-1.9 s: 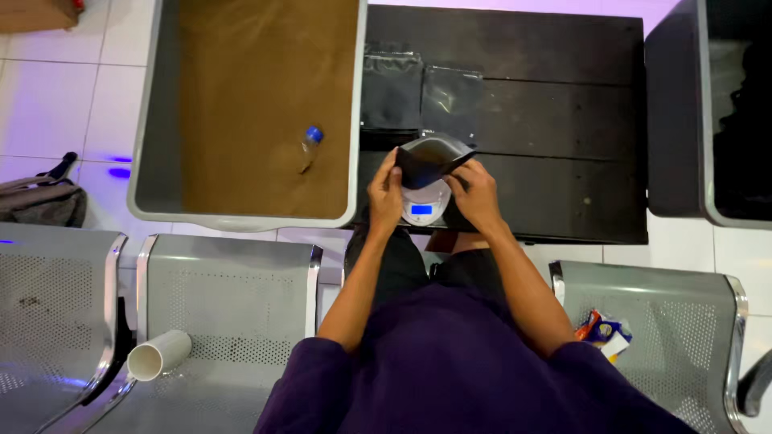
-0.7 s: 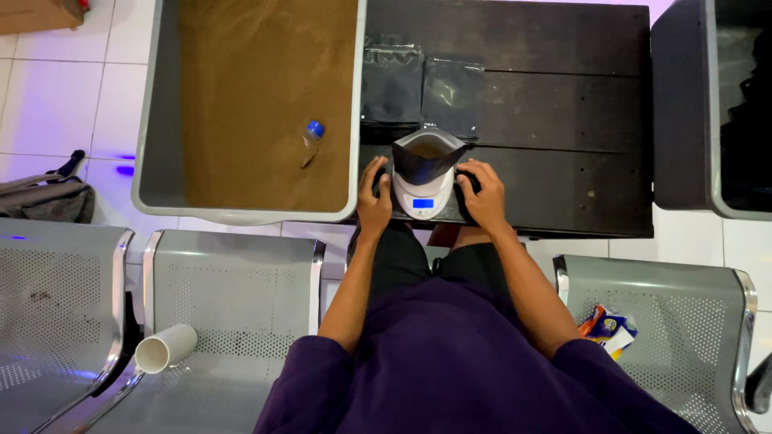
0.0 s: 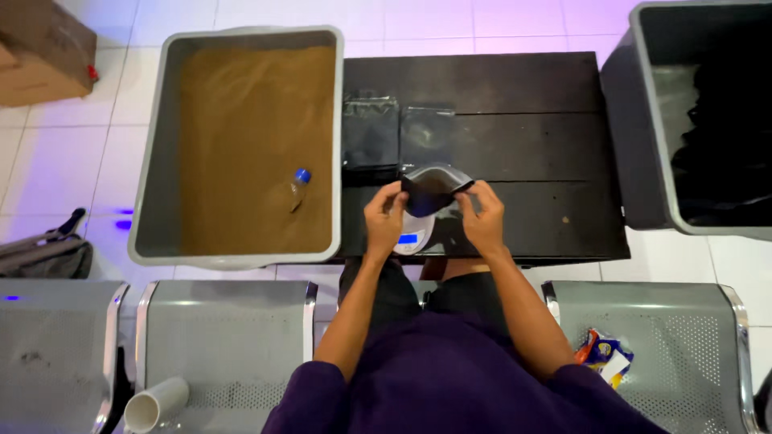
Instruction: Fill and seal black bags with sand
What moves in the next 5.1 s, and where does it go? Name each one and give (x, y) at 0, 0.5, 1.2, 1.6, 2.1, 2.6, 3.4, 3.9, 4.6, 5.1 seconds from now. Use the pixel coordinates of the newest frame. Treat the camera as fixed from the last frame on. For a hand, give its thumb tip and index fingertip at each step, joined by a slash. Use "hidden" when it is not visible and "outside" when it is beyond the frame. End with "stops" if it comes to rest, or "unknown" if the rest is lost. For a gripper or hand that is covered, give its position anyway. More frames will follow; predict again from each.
black zip pouch: (433, 192) (486, 206) (489, 205) (489, 205) (488, 208) (489, 207) (495, 205) (491, 205) (490, 206) (656, 149)
left hand: (406, 192)/(406, 188) (470, 200)/(468, 186) (484, 199)/(488, 194) (488, 200)/(489, 197) (491, 201)/(494, 196) (493, 201)/(492, 198) (485, 195)/(494, 186) (496, 200)/(498, 192) (480, 204)/(487, 189) (646, 140)/(670, 124)
right hand: (457, 189)/(458, 194) (507, 200)/(509, 198) (495, 198)/(498, 194) (490, 200)/(494, 196) (488, 201)/(493, 195) (488, 201)/(494, 198) (511, 196)/(507, 192) (494, 200)/(498, 188) (491, 210)/(504, 190) (658, 158)/(701, 135)

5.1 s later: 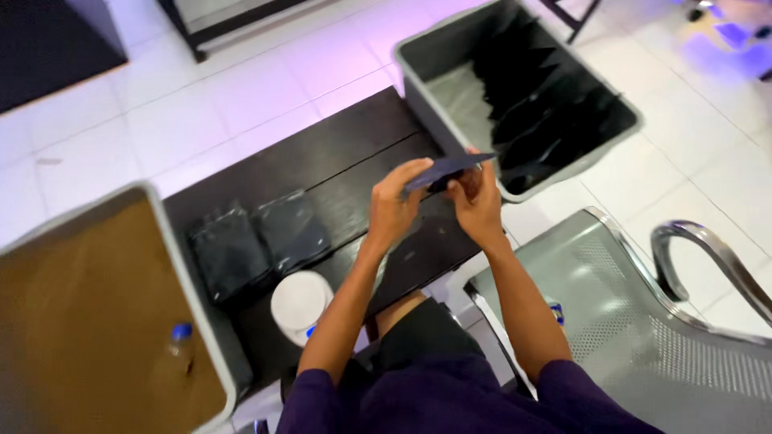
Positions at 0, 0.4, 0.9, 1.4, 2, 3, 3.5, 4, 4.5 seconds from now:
black zip pouch: (446, 172) (484, 92) (471, 60) (471, 56) (438, 79) stops
black zip pouch: (293, 230) (293, 230) (293, 230) (293, 230) (293, 230) (273, 229) (263, 214) (308, 255) (276, 257)
left hand: (426, 178)/(431, 162) (472, 85)/(472, 79) (453, 71)/(455, 60) (468, 56)/(453, 41) (366, 188)/(363, 170) (254, 325)/(256, 313) (259, 316)/(253, 300) (273, 286)/(283, 294) (293, 289)/(275, 263)
right hand: (452, 178)/(468, 148) (471, 110)/(505, 74) (458, 71)/(487, 47) (458, 65)/(493, 42) (371, 196)/(360, 167) (282, 267)/(279, 259) (279, 230)/(281, 228) (340, 220)/(330, 220) (289, 310)/(277, 271)

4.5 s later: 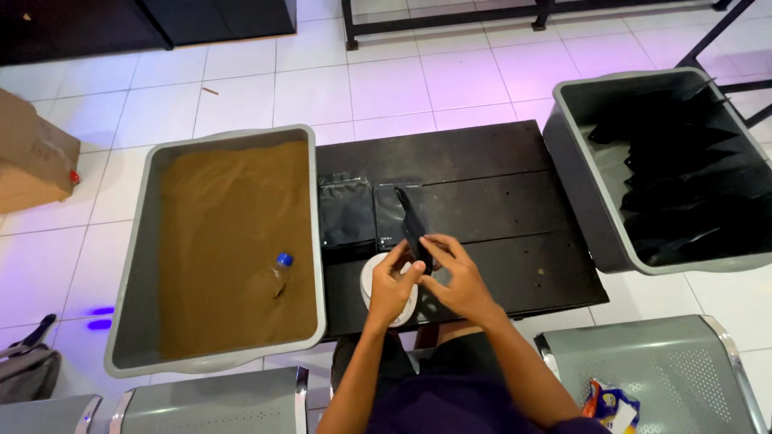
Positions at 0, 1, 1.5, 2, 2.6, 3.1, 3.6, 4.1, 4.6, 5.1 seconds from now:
black zip pouch: (414, 229) (409, 236) (411, 255) (416, 237) (440, 243) (445, 252) (420, 237) (329, 244) (145, 278) (123, 285)
cut plastic bottle scoop with blue cap: (280, 274) (280, 274) (280, 274) (280, 274) (280, 274) (280, 274) (280, 274) (280, 274) (275, 272) (266, 266)
left hand: (424, 260)/(414, 234) (438, 264)/(435, 264) (432, 272)/(427, 269) (451, 277)/(443, 279) (386, 223)/(380, 214) (380, 231)/(390, 237) (398, 258)/(351, 207) (349, 261)/(323, 213) (190, 271)/(107, 273) (176, 269)/(87, 288)
right hand: (417, 276)/(419, 240) (440, 264)/(431, 248) (447, 259)/(455, 258) (444, 272)/(446, 271) (453, 291)/(455, 278) (470, 284)/(470, 263) (450, 269)/(454, 242) (358, 257)/(359, 232) (284, 256)/(278, 251) (275, 263)/(260, 249)

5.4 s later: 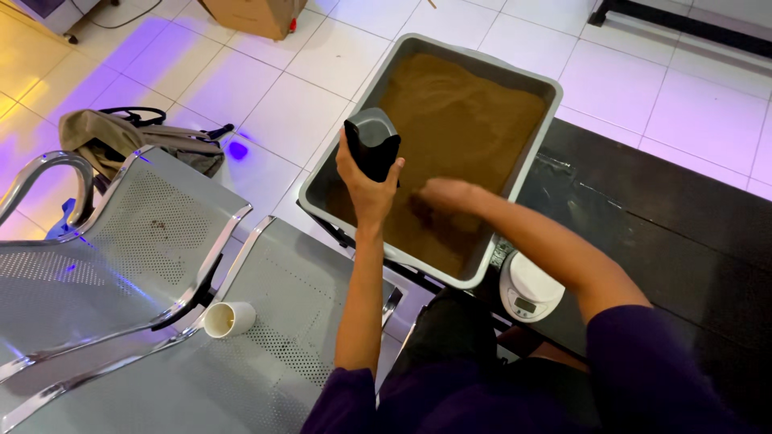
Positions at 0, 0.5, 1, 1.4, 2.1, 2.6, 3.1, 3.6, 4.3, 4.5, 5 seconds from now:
black zip pouch: (373, 146) (407, 151) (435, 169) (426, 160) (428, 159) (424, 154) (404, 148) (403, 144) stops
cut plastic bottle scoop with blue cap: (422, 204) (479, 159) (459, 151) (489, 109) (504, 88) (473, 111) (446, 136) (418, 84) (464, 90) (462, 123) (522, 101)
left hand: (402, 160)/(341, 131) (424, 177)/(380, 129) (441, 204)/(418, 142) (435, 193)/(403, 136) (438, 192)/(406, 136) (438, 185)/(401, 133) (427, 170)/(374, 132) (424, 165)/(374, 128) stops
right hand: (435, 209)/(431, 205) (494, 170)/(491, 148) (482, 154)/(470, 134) (508, 121)/(501, 96) (510, 96)/(503, 84) (479, 118)/(471, 107) (456, 141)/(440, 139) (424, 91)/(414, 80) (478, 98)/(463, 84) (473, 133)/(456, 125) (520, 106)/(524, 93)

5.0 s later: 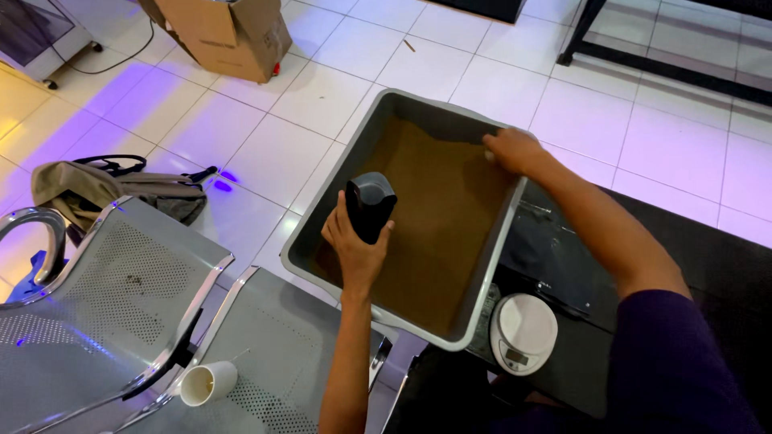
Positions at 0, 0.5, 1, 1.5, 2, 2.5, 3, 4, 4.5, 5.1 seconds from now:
black zip pouch: (369, 206) (371, 207) (369, 203) (369, 204) (383, 211) (406, 219) (406, 221) (401, 216) (403, 218) (385, 209)
cut plastic bottle scoop with blue cap: (491, 156) (447, 210) (452, 198) (458, 193) (429, 246) (467, 186) (438, 186) (472, 188) (425, 192) (432, 243)
left hand: (393, 226)/(340, 193) (395, 226)/(343, 195) (392, 222)/(341, 191) (392, 223)/(340, 192) (401, 234)/(354, 191) (411, 249)/(387, 195) (412, 249)/(389, 196) (410, 245)/(381, 193) (411, 248)/(386, 195) (401, 231)/(362, 188)
right hand: (489, 160)/(492, 147) (461, 218)/(452, 206) (455, 203)/(446, 193) (471, 202)/(463, 186) (431, 256)/(436, 246) (482, 194)/(477, 173) (458, 191)/(447, 173) (481, 203)/(474, 186) (446, 197)/(432, 179) (428, 255)/(435, 244)

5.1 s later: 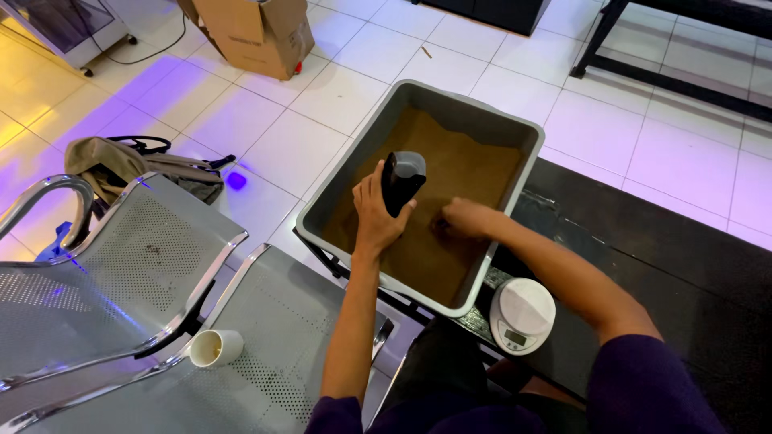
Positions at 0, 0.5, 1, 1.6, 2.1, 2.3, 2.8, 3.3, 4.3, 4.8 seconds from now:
black zip pouch: (402, 182) (409, 186) (412, 191) (400, 183) (407, 186) (411, 188) (412, 190) (402, 184) (622, 274) (664, 358)
cut plastic bottle scoop with blue cap: (443, 224) (478, 173) (438, 161) (453, 211) (461, 209) (477, 171) (427, 161) (448, 220) stops
left hand: (416, 203)/(382, 161) (419, 211)/(390, 163) (421, 217)/(396, 168) (414, 205)/(383, 165) (418, 210)/(389, 165) (421, 213)/(394, 166) (422, 215)/(396, 169) (417, 204)/(383, 164) (590, 260)/(602, 250) (641, 330)/(659, 318)
right hand: (438, 235)/(446, 226) (486, 185)/(480, 174) (458, 160)/(446, 142) (466, 207)/(462, 200) (465, 218)/(465, 208) (485, 181)/(479, 170) (447, 167)/(430, 152) (443, 218)/(444, 197) (637, 297)/(643, 296) (671, 375)/(689, 368)

